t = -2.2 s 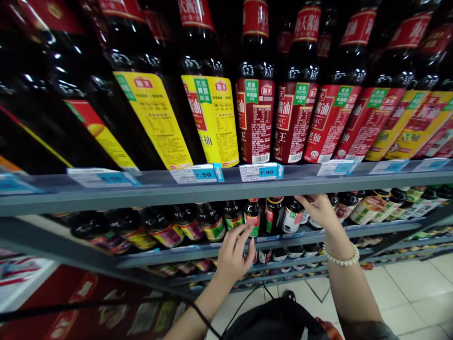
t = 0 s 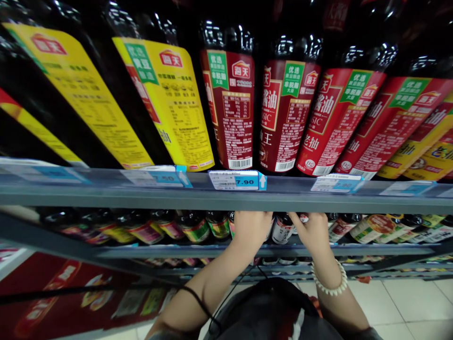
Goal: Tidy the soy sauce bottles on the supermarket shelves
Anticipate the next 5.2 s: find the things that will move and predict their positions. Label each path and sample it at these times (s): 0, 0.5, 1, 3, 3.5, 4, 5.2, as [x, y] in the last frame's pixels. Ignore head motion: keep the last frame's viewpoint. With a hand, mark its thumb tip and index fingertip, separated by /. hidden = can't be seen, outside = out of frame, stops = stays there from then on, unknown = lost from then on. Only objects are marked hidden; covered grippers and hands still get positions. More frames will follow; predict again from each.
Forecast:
left hand: [266, 200]/[270, 198] [267, 203]/[271, 198] [267, 204]/[263, 207] unknown
right hand: [290, 208]/[293, 212] [290, 207]/[294, 217] [287, 207]/[295, 218] [236, 201]/[240, 202] [236, 198]/[242, 198] [235, 200]/[245, 203] unknown

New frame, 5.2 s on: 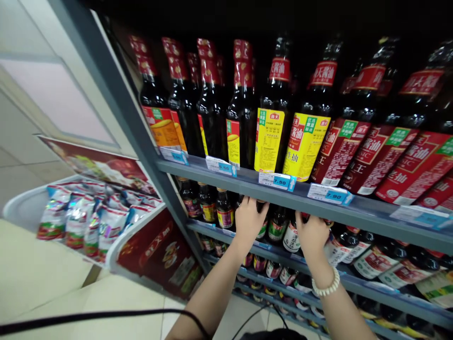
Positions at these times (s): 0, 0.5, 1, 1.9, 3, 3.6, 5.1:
left hand: [264, 203]/[258, 198] [266, 203]/[259, 196] [269, 207]/[254, 197] [256, 215]/[252, 199] [245, 196]/[241, 193] [228, 190]/[224, 184] [206, 181]/[208, 181]

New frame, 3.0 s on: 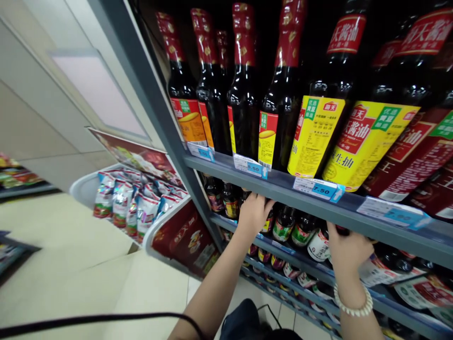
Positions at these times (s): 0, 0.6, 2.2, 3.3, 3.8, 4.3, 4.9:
left hand: [271, 198]/[267, 195] [253, 191]/[249, 183] [231, 179]/[232, 179] [211, 183]/[209, 173] [219, 177]/[218, 173] [223, 176]/[215, 172] [218, 175]/[216, 174]
right hand: [328, 216]/[345, 229] [329, 216]/[344, 232] [331, 212]/[356, 222] [331, 211]/[357, 222] unknown

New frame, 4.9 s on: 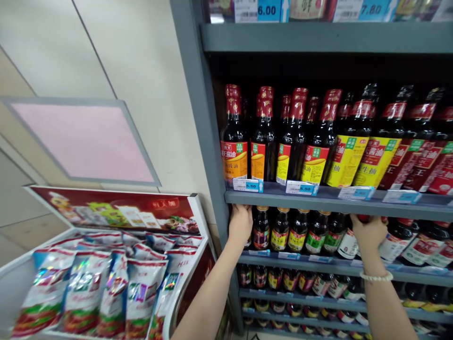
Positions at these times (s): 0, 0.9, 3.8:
left hand: [248, 205]/[244, 205] [285, 264]/[274, 250] unknown
right hand: [351, 212]/[366, 214] [389, 248]/[391, 231] [339, 262]/[336, 260]

